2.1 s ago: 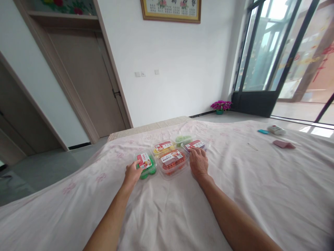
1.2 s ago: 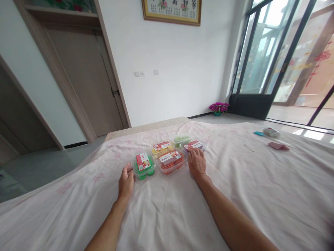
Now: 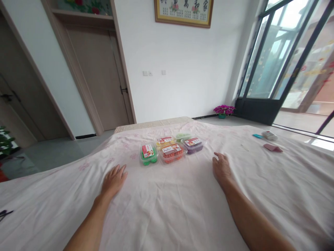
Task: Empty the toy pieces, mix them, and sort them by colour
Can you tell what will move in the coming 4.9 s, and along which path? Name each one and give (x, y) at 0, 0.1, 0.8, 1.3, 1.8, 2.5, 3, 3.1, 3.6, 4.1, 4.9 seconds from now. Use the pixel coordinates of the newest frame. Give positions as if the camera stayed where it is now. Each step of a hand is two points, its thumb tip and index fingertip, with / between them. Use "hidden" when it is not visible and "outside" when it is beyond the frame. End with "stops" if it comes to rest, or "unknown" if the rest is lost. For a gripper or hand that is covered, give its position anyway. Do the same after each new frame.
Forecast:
left hand: (125, 173)/(124, 167) (122, 176)/(121, 169) (115, 181)/(117, 174) (116, 181)/(117, 174) (115, 181)/(117, 174) (141, 189)/(142, 175) (120, 181)/(118, 172) (114, 180)/(111, 172) stops
right hand: (215, 158)/(215, 153) (215, 159)/(213, 155) (212, 161)/(209, 158) (211, 161)/(208, 158) (211, 161)/(207, 158) (210, 162)/(207, 158) (210, 161)/(207, 158) (210, 160)/(206, 158) (206, 162)/(200, 160) (206, 163)/(200, 161) (203, 162)/(198, 160)

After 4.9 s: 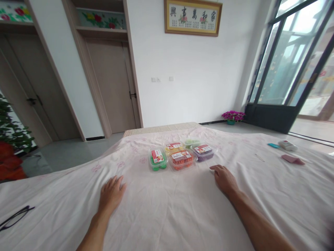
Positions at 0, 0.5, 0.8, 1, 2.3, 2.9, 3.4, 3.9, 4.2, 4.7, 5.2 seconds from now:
clear plastic box for green pieces: (158, 160) (158, 160) (157, 160) (155, 163) (152, 180) (150, 177) (143, 176) (145, 172) (147, 171) (149, 168) (148, 171)
clear labelled lid of the green-piece box: (157, 155) (157, 155) (157, 156) (155, 159) (152, 175) (150, 172) (145, 169) (148, 166) (150, 166) stops
green snowflake toy pieces: (159, 163) (159, 163) (157, 164) (155, 167) (151, 183) (148, 181) (141, 178) (140, 172) (143, 169) (147, 166) (147, 166)
left hand: (123, 185)/(121, 178) (123, 184)/(121, 178) (123, 184)/(121, 177) (123, 184)/(122, 177) (145, 187)/(136, 166) (150, 185)/(135, 163) (147, 180)/(136, 165) (143, 180)/(139, 167) (146, 180)/(142, 167) (149, 180)/(145, 168) (149, 181)/(144, 167)
right hand: (216, 171)/(209, 169) (175, 173)/(169, 168) (164, 165)/(162, 165) (162, 168)/(161, 169) (167, 177)/(159, 168) (162, 167)/(159, 165) (139, 175)/(141, 162) (137, 176)/(138, 169) (142, 177)/(138, 172) (142, 174)/(142, 176) (144, 172)/(146, 176)

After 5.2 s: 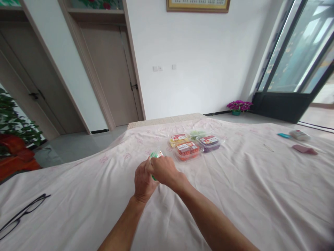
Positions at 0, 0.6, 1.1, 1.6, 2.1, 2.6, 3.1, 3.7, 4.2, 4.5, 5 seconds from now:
clear plastic box for green pieces: (156, 162) (156, 159) (157, 162) (150, 164) (152, 168) (151, 169) (150, 170) stops
clear labelled lid of the green-piece box: (158, 155) (160, 156) (160, 159) (152, 158) (151, 161) (151, 162) (149, 162) stops
green snowflake toy pieces: (154, 158) (154, 156) (155, 162) (148, 169) (153, 169) (152, 170) (151, 172) stops
left hand: (157, 171)/(152, 158) (156, 172)/(155, 162) (155, 170)/(155, 161) (155, 169)/(142, 158) (143, 165)/(143, 160) (140, 163)/(139, 158) (147, 167)/(140, 156) (149, 170)/(140, 156) (149, 171)/(140, 157) (146, 169)/(140, 157) (147, 165)/(140, 157)
right hand: (152, 163)/(154, 167) (153, 165)/(156, 170) (162, 172)/(160, 168) (166, 172)/(157, 166) (167, 165)/(163, 163) (164, 167)/(161, 167) (152, 167)/(151, 161) (153, 166)/(154, 170) (155, 167)/(156, 170) (153, 167)/(156, 171) (155, 165)/(155, 167)

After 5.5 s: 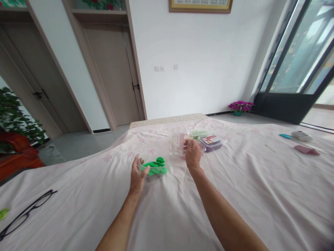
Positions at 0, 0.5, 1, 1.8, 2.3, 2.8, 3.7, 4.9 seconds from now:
clear plastic box for green pieces: (153, 167) (153, 163) (159, 164) (156, 163) (157, 165) (160, 167) (161, 158) (157, 161)
clear labelled lid of the green-piece box: (178, 143) (180, 154) (175, 152) (175, 152) (175, 153) (175, 152) (179, 150) (173, 157)
green snowflake toy pieces: (154, 167) (155, 161) (162, 162) (162, 160) (164, 160) (169, 162) (178, 170) (172, 171)
left hand: (147, 165)/(138, 155) (151, 168)/(137, 154) (154, 172)/(142, 155) (158, 174)/(145, 155) (158, 173)/(150, 157) (161, 177)/(162, 162) (159, 176)/(164, 168) (161, 172)/(150, 157)
right hand: (189, 140)/(183, 143) (190, 153)/(185, 155) (178, 159)/(177, 158) (179, 160)/(177, 160) (178, 161)/(177, 161) (178, 161)/(177, 161) (181, 159)/(180, 158) (168, 164)/(172, 166)

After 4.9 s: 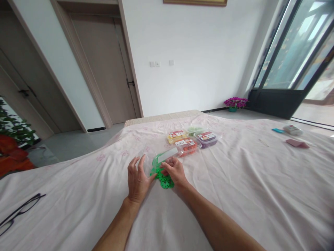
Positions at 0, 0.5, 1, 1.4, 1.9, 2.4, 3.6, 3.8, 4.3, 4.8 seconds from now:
clear plastic box for green pieces: (151, 160) (147, 158) (144, 158) (135, 162) (126, 162) stops
clear labelled lid of the green-piece box: (168, 155) (164, 154) (153, 152) (145, 151) (136, 149) stops
clear plastic box for orange pieces: (186, 146) (186, 146) (186, 146) (186, 146) (186, 146) (185, 146) (168, 153) (167, 154) (166, 155) (164, 155)
clear labelled lid of the orange-piece box: (185, 143) (185, 143) (185, 143) (185, 143) (185, 143) (185, 142) (167, 149) (167, 149) (169, 146) (175, 149)
orange snowflake toy pieces: (188, 149) (188, 149) (188, 149) (188, 149) (188, 149) (186, 148) (167, 156) (165, 158) (165, 156) (164, 155)
left hand: (156, 171)/(144, 156) (152, 169)/(147, 160) (153, 168)/(153, 163) (142, 166)/(142, 162) (134, 165)/(132, 161) (135, 164)/(128, 156) (168, 162)/(155, 148) (168, 161)/(154, 149) (164, 160)/(157, 147) (166, 165)/(153, 148)

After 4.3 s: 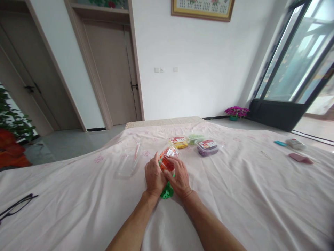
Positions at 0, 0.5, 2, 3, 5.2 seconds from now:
clear labelled lid of the orange-piece box: (170, 153) (176, 156) (177, 156) (172, 156) hidden
left hand: (164, 167)/(157, 153) (166, 172)/(154, 153) (165, 172)/(167, 159) (163, 170)/(163, 160) unknown
right hand: (165, 170)/(167, 160) (173, 164)/(174, 159) (174, 163)/(172, 163) (177, 164)/(171, 163) (173, 166)/(169, 156)

